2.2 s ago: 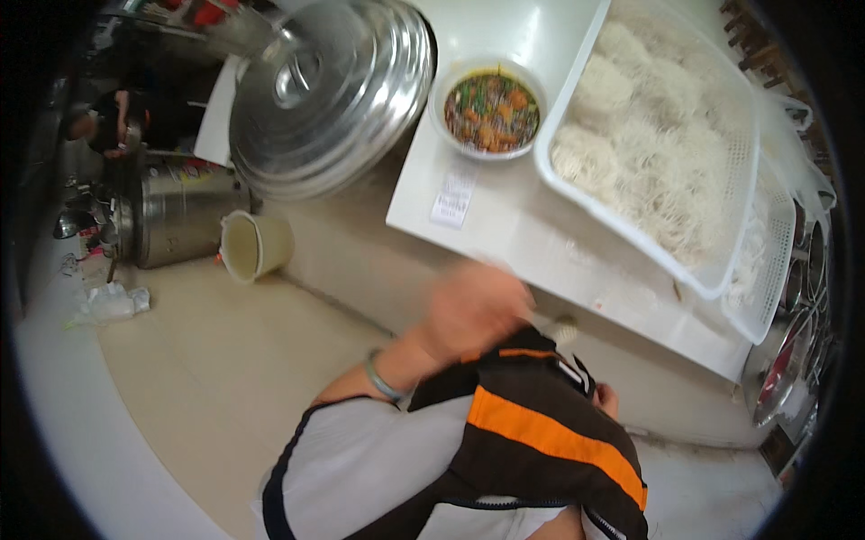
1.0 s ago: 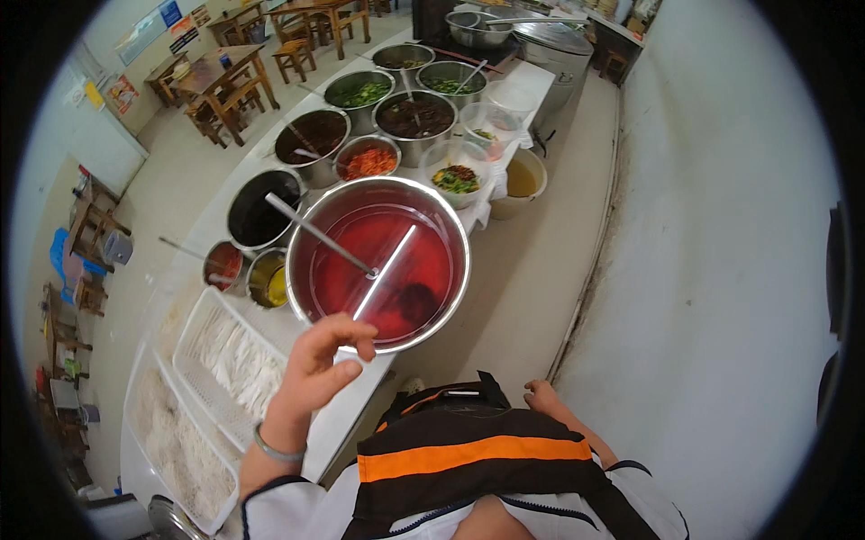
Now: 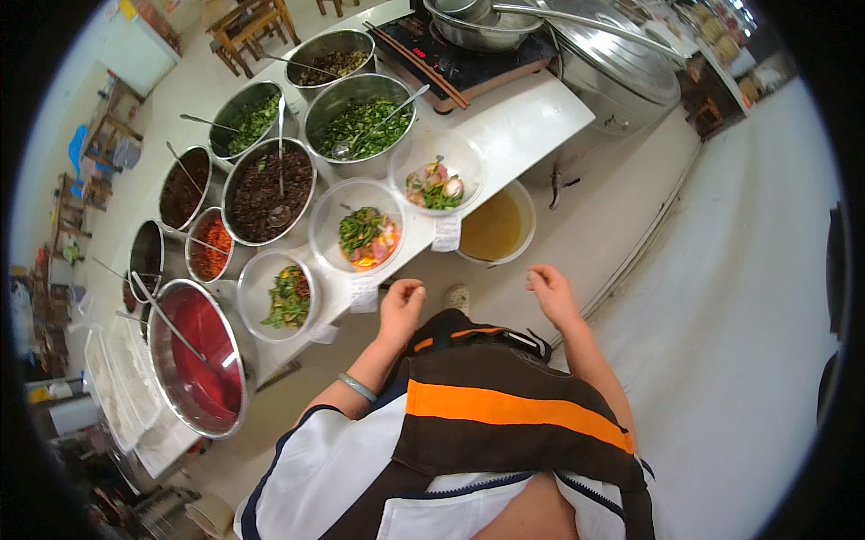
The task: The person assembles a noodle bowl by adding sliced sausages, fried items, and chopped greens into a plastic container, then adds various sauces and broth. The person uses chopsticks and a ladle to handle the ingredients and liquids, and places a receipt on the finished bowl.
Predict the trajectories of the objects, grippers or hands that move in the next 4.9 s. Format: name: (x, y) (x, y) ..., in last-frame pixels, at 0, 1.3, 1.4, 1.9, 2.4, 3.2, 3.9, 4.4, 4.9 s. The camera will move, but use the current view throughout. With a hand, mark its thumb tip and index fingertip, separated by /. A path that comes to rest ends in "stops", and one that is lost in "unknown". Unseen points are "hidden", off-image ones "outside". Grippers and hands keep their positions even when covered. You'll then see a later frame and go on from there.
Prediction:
clear plastic bowl with meat and greens: (435, 175) (446, 166) (458, 162) (515, 146) stops
white paper receipt: (446, 235) (464, 230) (465, 233) (442, 217) (436, 227) (451, 207) (447, 215) stops
long-handled steel ladle: (541, 12) (541, 12) (541, 12) (541, 12) (541, 12) (531, 17) (573, 20) (548, 92) (562, 211)
left hand: (422, 289)/(420, 285) (454, 231)/(458, 234) (454, 232)/(459, 235) (441, 230)/(436, 250) (432, 239)/(425, 265) (458, 211)/(445, 211) (490, 237)/(485, 235) (535, 319)/(536, 317) (615, 319)/(615, 317)
right hand: (531, 273)/(528, 270) (469, 153)/(475, 159) (489, 148)/(495, 154) (546, 152)/(550, 159) (541, 150)/(547, 162) (624, 47)/(617, 32) (642, 90)/(635, 95) (664, 136)/(653, 140) (608, 197)/(607, 198)

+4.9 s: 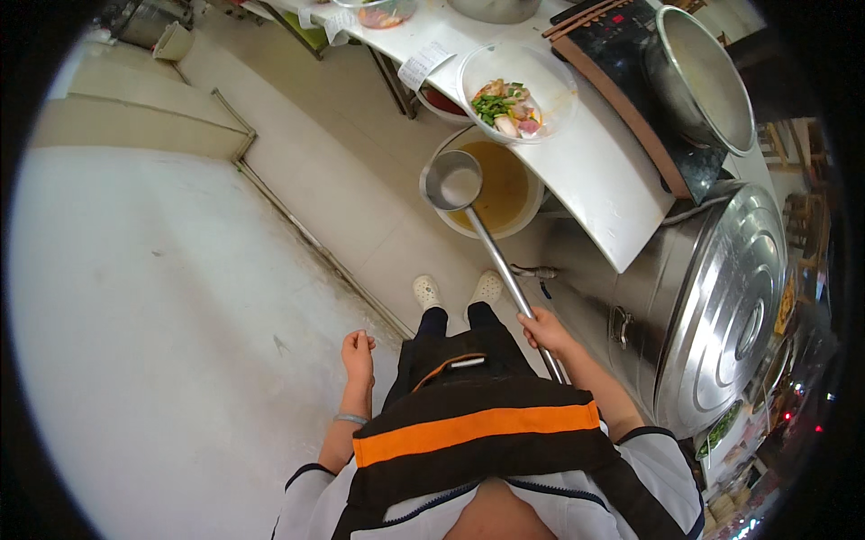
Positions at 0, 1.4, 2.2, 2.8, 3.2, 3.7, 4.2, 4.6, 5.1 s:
long-handled steel ladle: (488, 243) (504, 253) (534, 294) (743, 195) (746, 183) (750, 176) (742, 146) stops
left hand: (362, 331)/(366, 332) (381, 338)/(381, 336) (380, 309)/(378, 309) (392, 288)/(390, 287) (380, 299)/(378, 300) (384, 300)/(382, 300) (369, 290)/(369, 290) (357, 274)/(356, 271) (359, 213)/(357, 210)
right hand: (519, 316)/(520, 318) (525, 344)/(522, 338) (581, 458)/(574, 436) (692, 437)/(697, 406) (739, 341)/(736, 321) (750, 316)/(747, 301) (758, 299)/(773, 275) (754, 288)/(778, 262) (596, 74)/(598, 59)

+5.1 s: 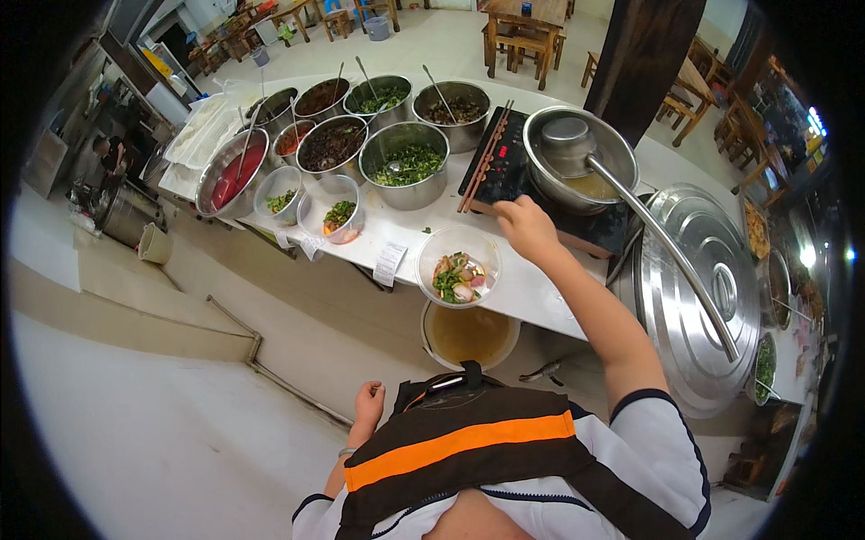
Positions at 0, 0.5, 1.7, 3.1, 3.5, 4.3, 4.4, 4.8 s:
clear plastic bowl with meat and greens: (458, 269) (458, 269) (458, 269) (462, 271) (459, 254) (287, 182) (279, 171) (282, 148)
pair of long wooden chopsticks: (487, 155) (509, 138) (524, 161) stops
left hand: (382, 387)/(380, 386) (355, 374)/(353, 375) (328, 339)/(327, 341) (418, 267)/(426, 276) (411, 262)/(420, 254) (244, 200)/(275, 188) (237, 183)/(269, 175) (244, 150)/(282, 150)
right hand: (502, 222)/(499, 209) (495, 183)/(507, 182) (500, 166)/(499, 156) (504, 289)/(507, 293) (510, 276)/(513, 282) (442, 192)/(445, 195) (442, 209)/(447, 211) (408, 276)/(427, 285)

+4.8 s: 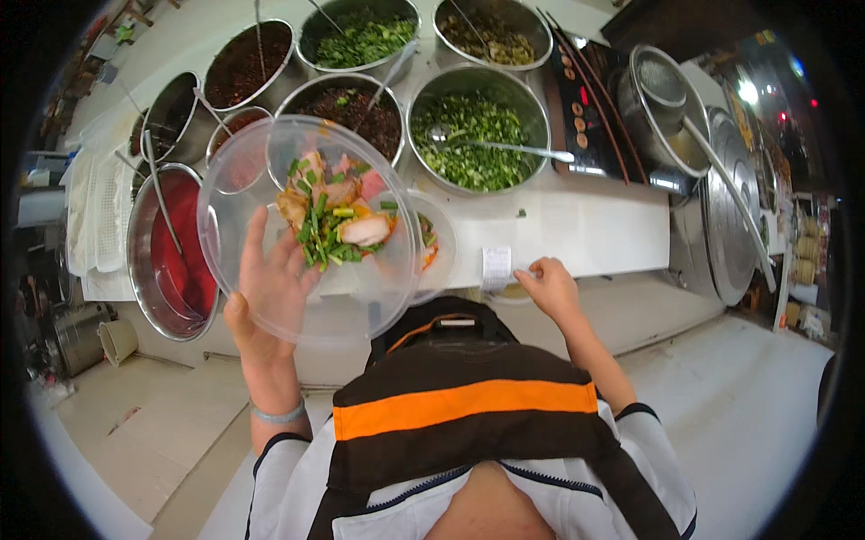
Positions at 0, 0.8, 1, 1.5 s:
clear plastic bowl with meat and greens: (311, 229) (372, 212) (406, 181) (402, 205)
white paper receipt: (497, 269) (546, 258) (557, 247) (585, 251)
left hand: (234, 294)/(270, 208) (270, 275)/(339, 194) (298, 248)/(372, 174) (314, 288)/(368, 210)
right hand: (518, 276)/(535, 273) (559, 234)/(552, 232) (575, 221)/(566, 217) (608, 227)/(598, 220)

